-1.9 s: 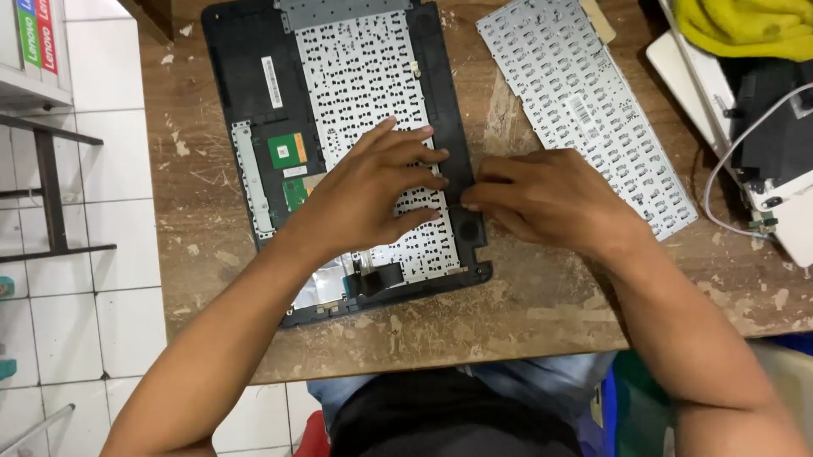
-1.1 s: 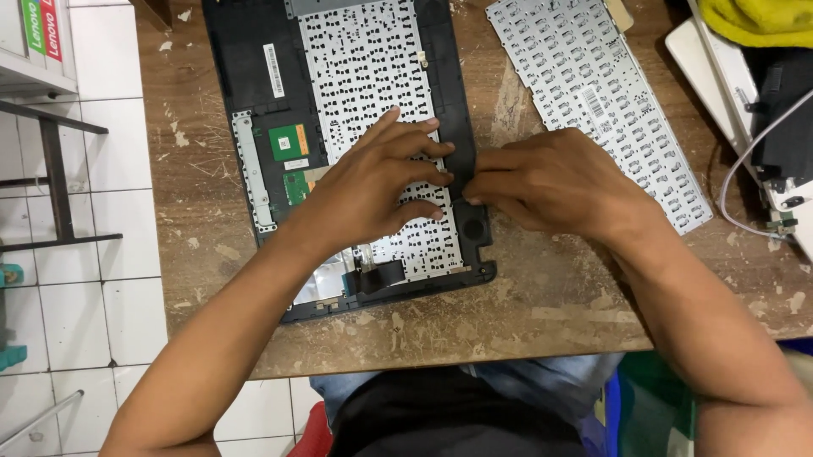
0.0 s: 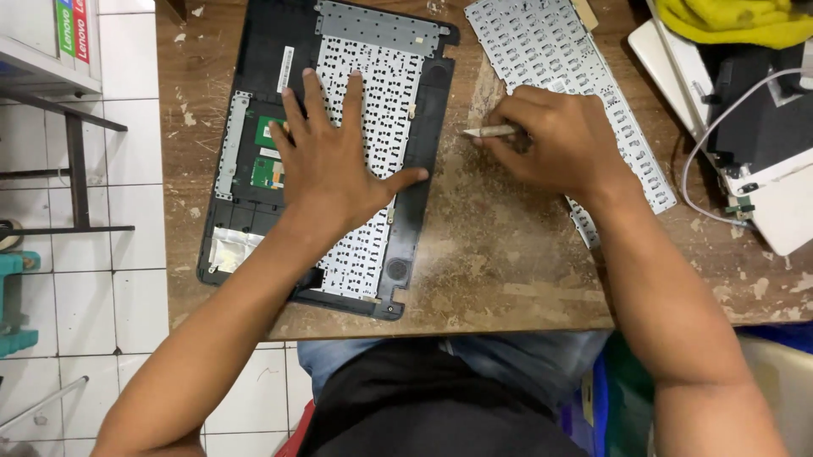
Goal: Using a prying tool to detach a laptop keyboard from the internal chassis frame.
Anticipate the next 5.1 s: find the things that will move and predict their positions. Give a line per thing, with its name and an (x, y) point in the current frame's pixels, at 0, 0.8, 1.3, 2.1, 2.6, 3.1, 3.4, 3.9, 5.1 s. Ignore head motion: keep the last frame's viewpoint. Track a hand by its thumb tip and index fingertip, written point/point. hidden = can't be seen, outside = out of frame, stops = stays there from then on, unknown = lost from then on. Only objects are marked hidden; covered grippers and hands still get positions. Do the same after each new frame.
black laptop chassis with keyboard: (330, 155) (334, 188) (324, 172) (325, 163) stops
metal prying tool with blue grip: (511, 129) (531, 140) (528, 152) (527, 155) (527, 157) (533, 139) (537, 138) (535, 134) (537, 124)
left hand: (426, 172)/(353, 72) (347, 276)/(423, 198) (308, 284)/(404, 226) (460, 188)/(463, 158) (464, 182)/(464, 160) (465, 184)/(464, 160) (462, 187)/(461, 157) (463, 190)/(454, 166) (463, 190)/(456, 168)
right hand: (483, 135)/(489, 132) (505, 151)/(501, 140) (496, 156)/(490, 152) (499, 163)/(497, 161) (502, 176)/(498, 178) (495, 158)/(503, 157) (488, 159)/(493, 156) (488, 156)/(494, 153) (482, 149)/(501, 157)

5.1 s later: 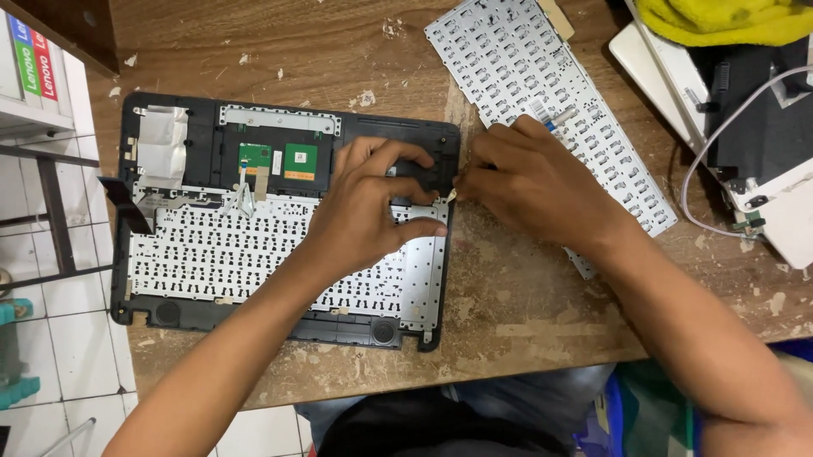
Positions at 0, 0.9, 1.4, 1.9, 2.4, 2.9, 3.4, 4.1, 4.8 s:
metal prying tool with blue grip: (513, 155) (516, 168) (526, 157) (514, 160) (516, 166) (518, 173) (521, 179) (527, 205) hidden
right hand: (455, 186)/(477, 193) (459, 191)/(485, 198) (471, 193)/(489, 190) (457, 198)/(481, 195) (487, 196)/(483, 193) (473, 189)/(485, 193) (479, 189)/(480, 206) (479, 209)/(469, 214) (480, 200)/(479, 215)

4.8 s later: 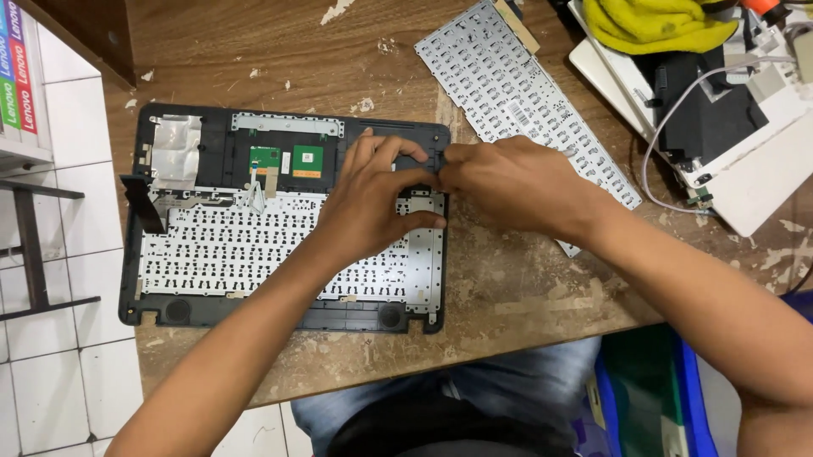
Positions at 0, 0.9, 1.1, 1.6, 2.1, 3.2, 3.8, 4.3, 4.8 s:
metal prying tool with blue grip: hidden (504, 167) (509, 182) (508, 193) (504, 169) (512, 178) (502, 157) (499, 160) (506, 164)
left hand: (440, 228)/(436, 195) (442, 224)/(435, 184) (443, 223)/(436, 188) (443, 222)/(437, 189) (443, 222)/(435, 189) (443, 226)/(433, 177) (440, 229)/(431, 188) (441, 230)/(428, 197) (440, 232)/(426, 196)

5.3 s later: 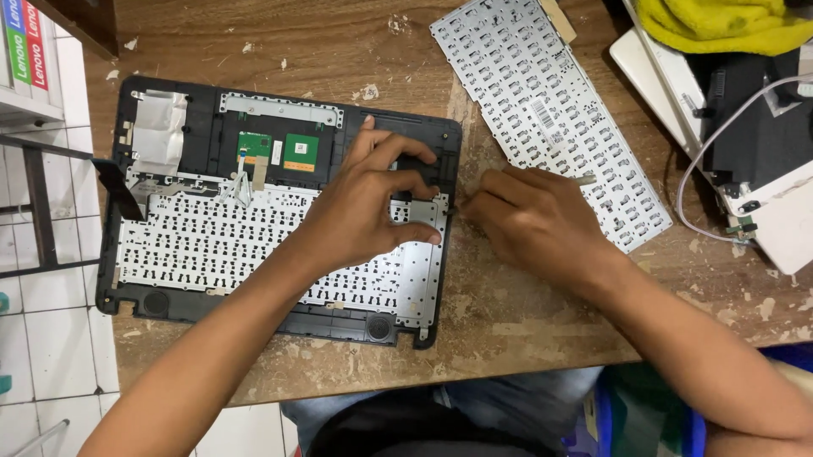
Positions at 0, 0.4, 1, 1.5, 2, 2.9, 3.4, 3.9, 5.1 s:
metal prying tool with blue grip: (522, 196) (521, 173) (516, 169) (512, 166) (509, 201) (513, 168) (515, 174) (543, 161) (480, 265)
left hand: (439, 246)/(428, 204) (440, 244)/(428, 204) (443, 260)/(429, 197) (440, 254)/(429, 197) (438, 255)/(426, 201) (436, 258)/(423, 204) (437, 260)/(422, 203) (437, 261)/(424, 201) (449, 230)/(436, 198)
right hand: (468, 209)/(474, 220) (476, 189)/(481, 203) (491, 198)/(481, 207) (481, 200)/(485, 208) (477, 216)/(468, 223) (482, 211)/(484, 212) (457, 216)/(470, 209) (474, 190)/(481, 192) (461, 251)/(461, 235)

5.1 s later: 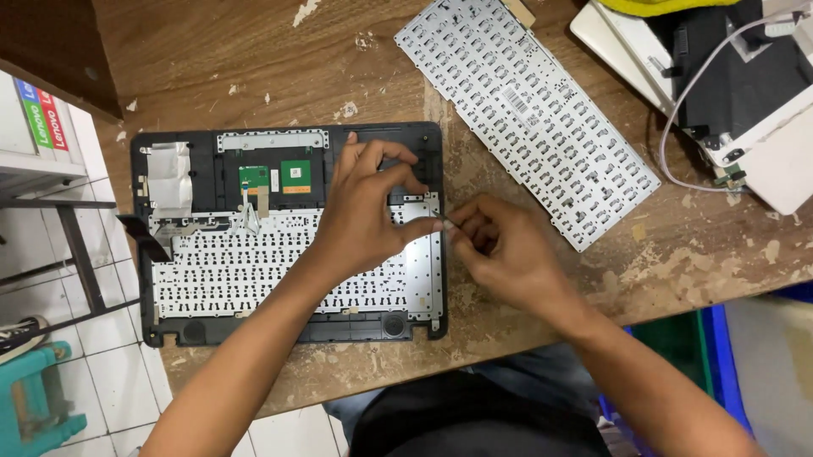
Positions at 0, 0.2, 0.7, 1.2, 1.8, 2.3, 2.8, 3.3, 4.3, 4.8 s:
metal prying tool with blue grip: (473, 251) (471, 254) (467, 275) (454, 277) (461, 276) (473, 271) (502, 190) (487, 167) (488, 158) (481, 153)
left hand: (437, 224)/(420, 196) (438, 224)/(425, 191) (438, 222)/(423, 196) (435, 221)/(422, 197) (434, 221)/(422, 196) (429, 215)/(423, 195) (428, 208)/(417, 198) (433, 225)/(416, 201) (439, 254)/(422, 192) (423, 217)/(412, 178)
right hand: (452, 242)/(452, 226) (453, 240)/(453, 230) (443, 236)/(449, 235) (440, 232)/(446, 237) (437, 239)/(445, 239) (444, 244)/(449, 235) (473, 213)/(460, 220) (466, 212)/(461, 208) (457, 199)/(471, 184) (453, 191)/(471, 183)

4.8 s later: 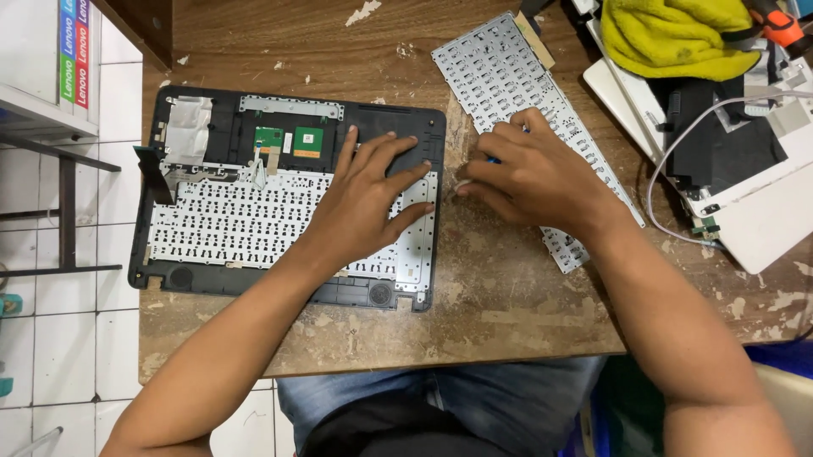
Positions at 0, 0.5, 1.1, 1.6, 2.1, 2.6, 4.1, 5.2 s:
metal prying tool with blue grip: (493, 160) (477, 165) (476, 164) (478, 161) (486, 158) (483, 162) (489, 224) (489, 175)
left hand: (429, 208)/(425, 171) (431, 221)/(428, 170) (433, 228)/(428, 168) (434, 229)/(425, 175) (435, 231)/(428, 172) (434, 229)/(427, 169) (442, 205)/(426, 170) (444, 237)/(425, 173)
right hand: (461, 190)/(479, 187) (446, 193)/(460, 186) (446, 191)/(456, 185) (445, 188)/(453, 185) (444, 192)/(458, 187) (445, 195)/(461, 182) (462, 226)/(459, 222) (474, 187)/(465, 193)

